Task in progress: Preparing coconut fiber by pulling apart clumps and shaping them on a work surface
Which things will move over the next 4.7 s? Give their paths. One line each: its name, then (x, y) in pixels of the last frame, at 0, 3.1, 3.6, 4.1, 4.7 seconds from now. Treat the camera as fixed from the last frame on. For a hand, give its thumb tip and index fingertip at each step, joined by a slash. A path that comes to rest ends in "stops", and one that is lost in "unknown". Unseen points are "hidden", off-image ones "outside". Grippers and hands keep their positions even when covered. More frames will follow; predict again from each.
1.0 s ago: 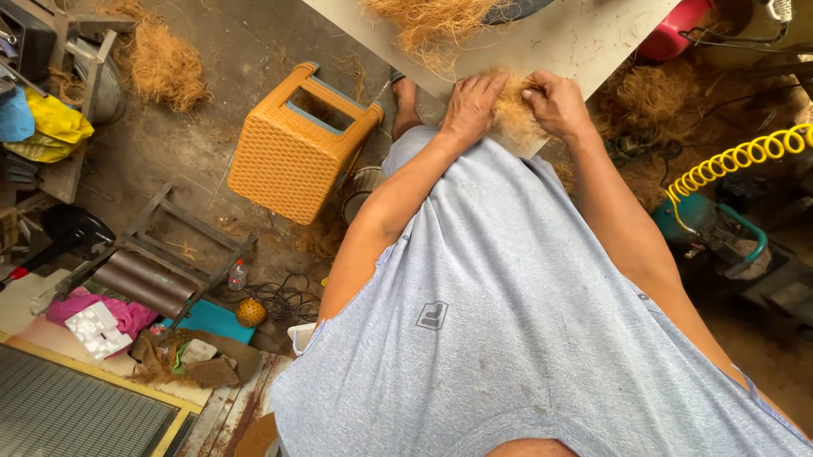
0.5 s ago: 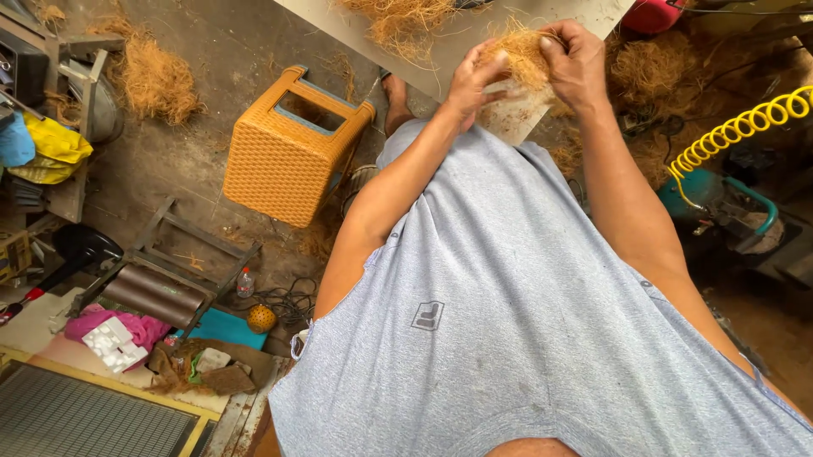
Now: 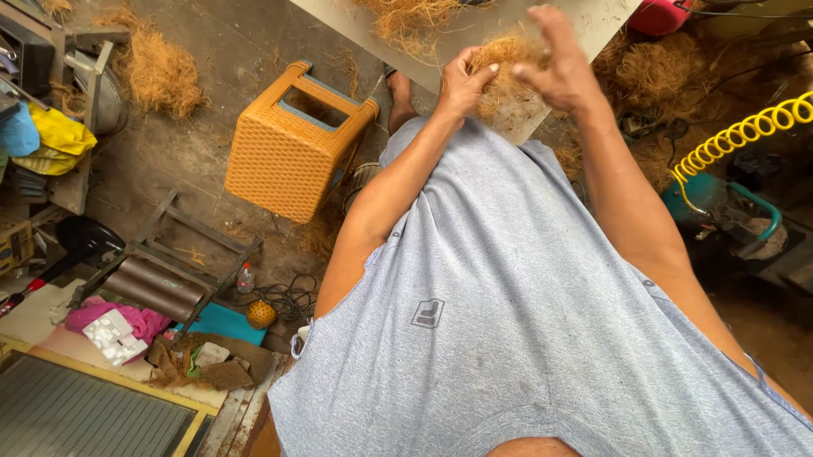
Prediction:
small clump of coconut fiber: (508, 69) outside outside outside outside
left hand: (497, 67)/(494, 55) outside outside outside outside

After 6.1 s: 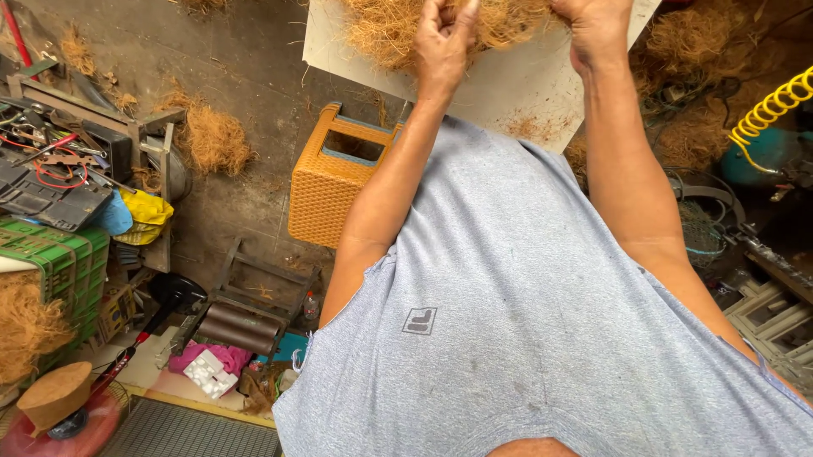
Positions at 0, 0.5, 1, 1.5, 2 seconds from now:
small clump of coconut fiber: (518, 18) (528, 10) (539, 13) (532, 5) outside
left hand: (476, 9)/outside (468, 36)/(462, 8) (497, 75)/(490, 37) (502, 8)/(497, 4) (509, 18)/outside

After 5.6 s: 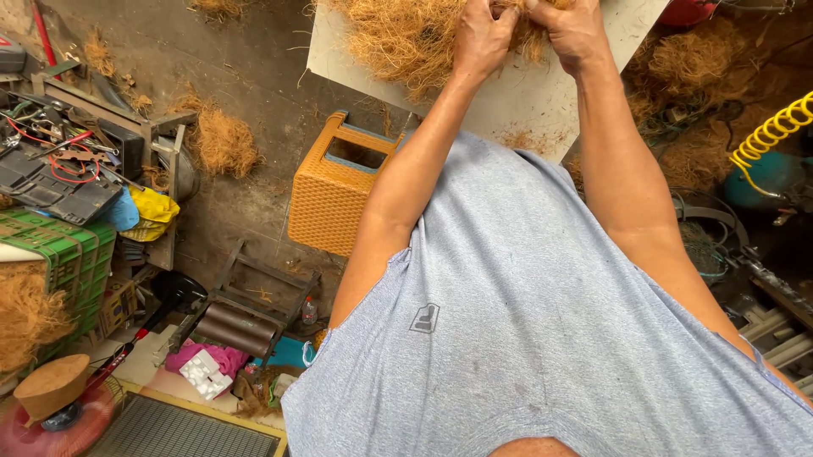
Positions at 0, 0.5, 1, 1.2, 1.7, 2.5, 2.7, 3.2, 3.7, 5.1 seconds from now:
large pile of coconut fiber: (417, 36) (417, 36) (417, 36) (417, 36) (417, 36) (434, 32) (437, 27) (436, 27) (438, 27) (434, 44)
left hand: (516, 3)/outside (505, 12)/(498, 19) outside (523, 3)/(517, 17) (507, 16)/(502, 17) (501, 66)/(509, 21) (481, 59)/(502, 19) (491, 34)/(509, 25) (482, 51)/(520, 18) (487, 50)/(491, 50)

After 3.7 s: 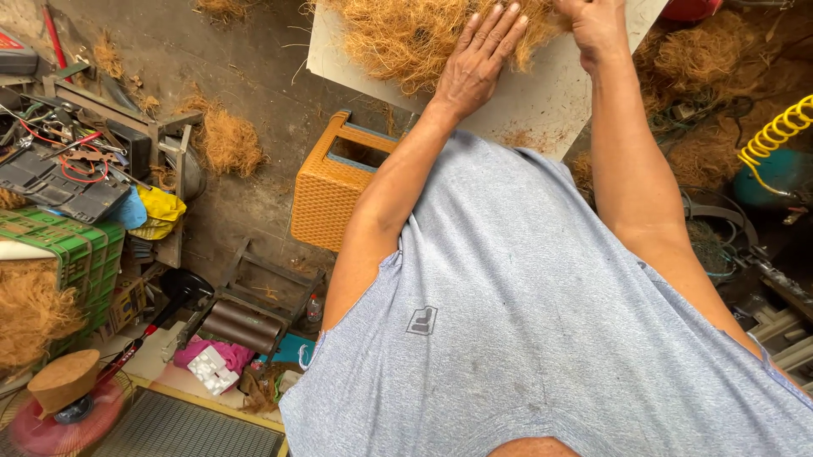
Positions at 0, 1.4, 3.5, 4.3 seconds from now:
large pile of coconut fiber: (442, 30) (438, 48) (445, 42) (447, 40)
left hand: (486, 53)/(525, 21) (492, 53)/(496, 53) (467, 37)/(474, 5) (476, 58)/(479, 48)
right hand: (555, 8)/outside (526, 35)/(532, 44) unknown

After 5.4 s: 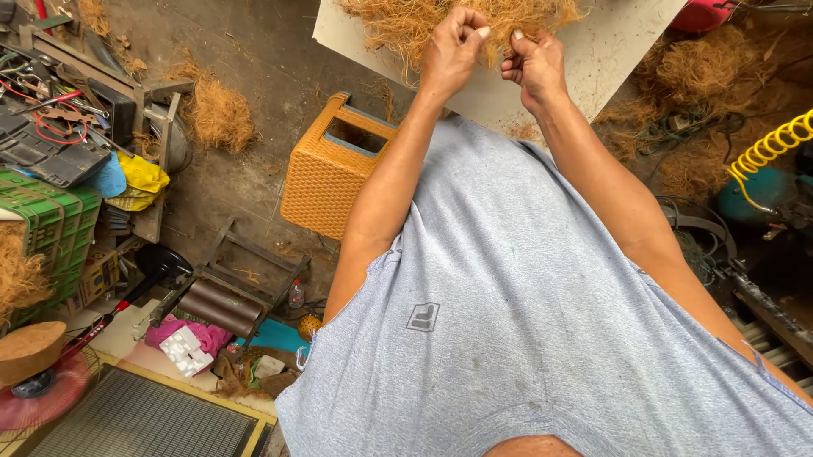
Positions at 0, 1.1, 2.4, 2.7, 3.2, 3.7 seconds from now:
large pile of coconut fiber: (457, 20) (466, 27) (462, 30) (460, 26) (440, 24) (423, 5)
left hand: (486, 31)/(484, 30) (470, 53)/(473, 37) (487, 75)/(477, 70) (474, 58)/(469, 52) (473, 48)/(455, 57) (417, 31)/(413, 37)
right hand: (511, 34)/(516, 33) (555, 51)/(562, 47) (545, 38)/(560, 41) (526, 66)/(536, 64) (502, 53)/(510, 10) (476, 54)/(486, 7)

